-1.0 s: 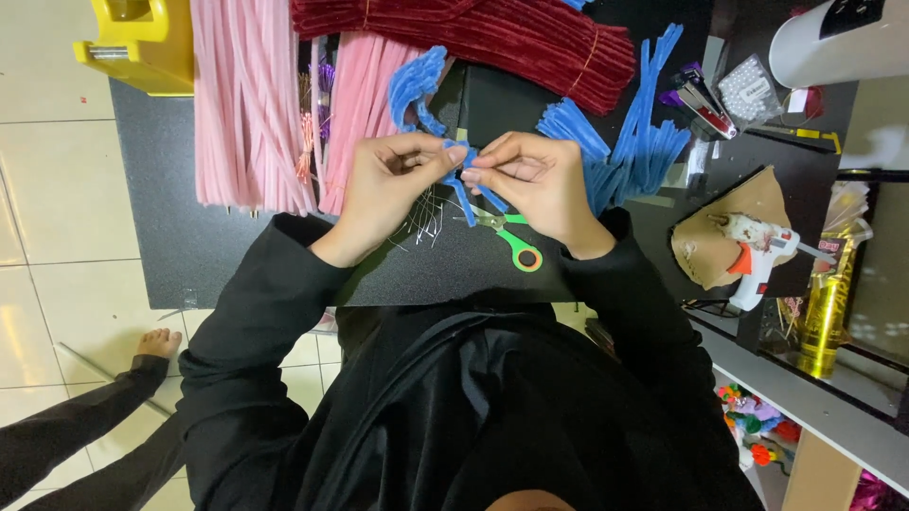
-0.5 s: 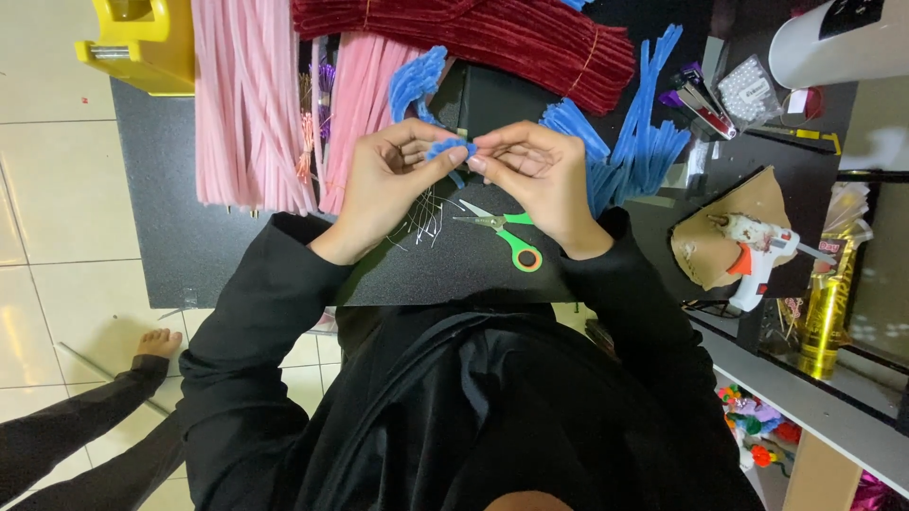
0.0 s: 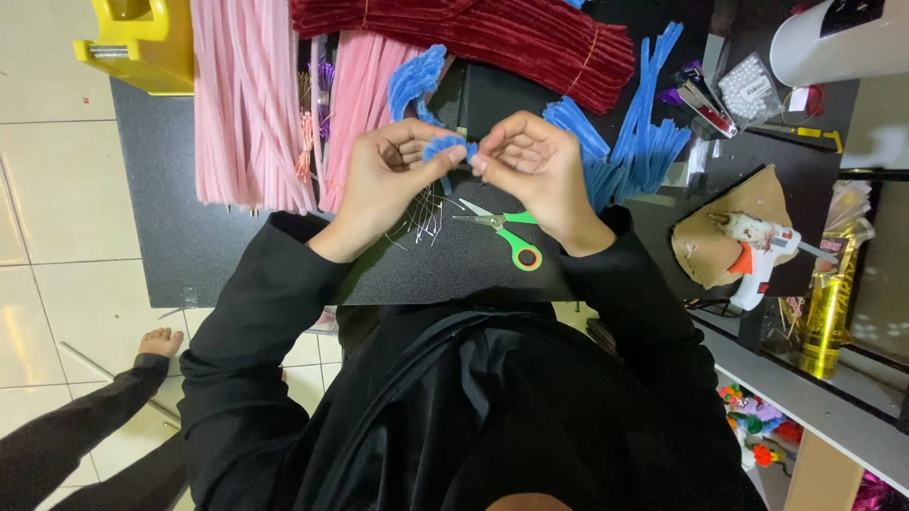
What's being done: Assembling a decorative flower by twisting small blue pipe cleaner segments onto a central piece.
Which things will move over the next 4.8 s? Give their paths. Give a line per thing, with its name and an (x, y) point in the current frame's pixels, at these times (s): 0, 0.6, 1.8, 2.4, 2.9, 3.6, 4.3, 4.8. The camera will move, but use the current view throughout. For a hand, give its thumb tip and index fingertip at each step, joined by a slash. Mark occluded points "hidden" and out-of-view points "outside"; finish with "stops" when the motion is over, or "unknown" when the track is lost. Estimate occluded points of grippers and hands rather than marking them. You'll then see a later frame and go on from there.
blue pipe cleaner flower: (450, 149) (460, 124) (470, 104) (470, 162) (474, 164) (476, 168) (450, 142) (455, 158)
left hand: (467, 150)/(461, 130) (457, 148)/(451, 132) (471, 162)/(461, 122) (486, 176)/(484, 195) (475, 189)/(479, 201) (476, 195)/(479, 210) (468, 163)/(472, 175) (472, 180)/(477, 178)
right hand: (466, 165)/(480, 146) (469, 161)/(479, 136) (460, 169)/(468, 149) (482, 150)/(485, 111) (486, 147)/(478, 123) (478, 166)/(466, 135) (472, 193)/(469, 175) (460, 187)/(463, 175)

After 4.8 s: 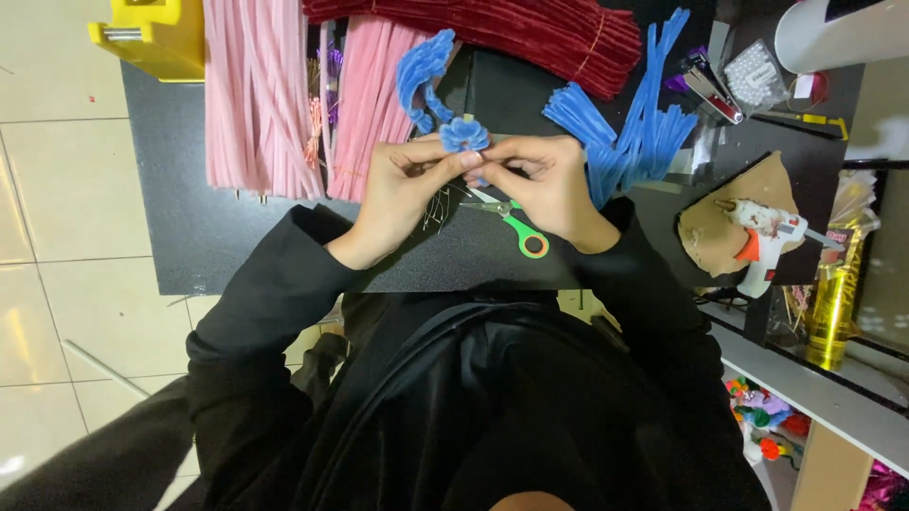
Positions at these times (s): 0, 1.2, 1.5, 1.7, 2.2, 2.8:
blue pipe cleaner flower: (464, 138) (494, 151) (493, 154) (493, 151) (507, 159) (503, 159)
short blue pipe cleaner segment: hidden (609, 137) (632, 95) (624, 118) (619, 120) (639, 119)
left hand: (482, 158)/(486, 156) (499, 176)/(503, 169) (498, 174)/(503, 169) (495, 172)/(501, 166) stops
right hand: (468, 169)/(471, 156) (580, 140)/(600, 139) (631, 111)/(635, 112) (616, 122)/(623, 114) (609, 119)/(619, 102) (617, 125)/(621, 101)

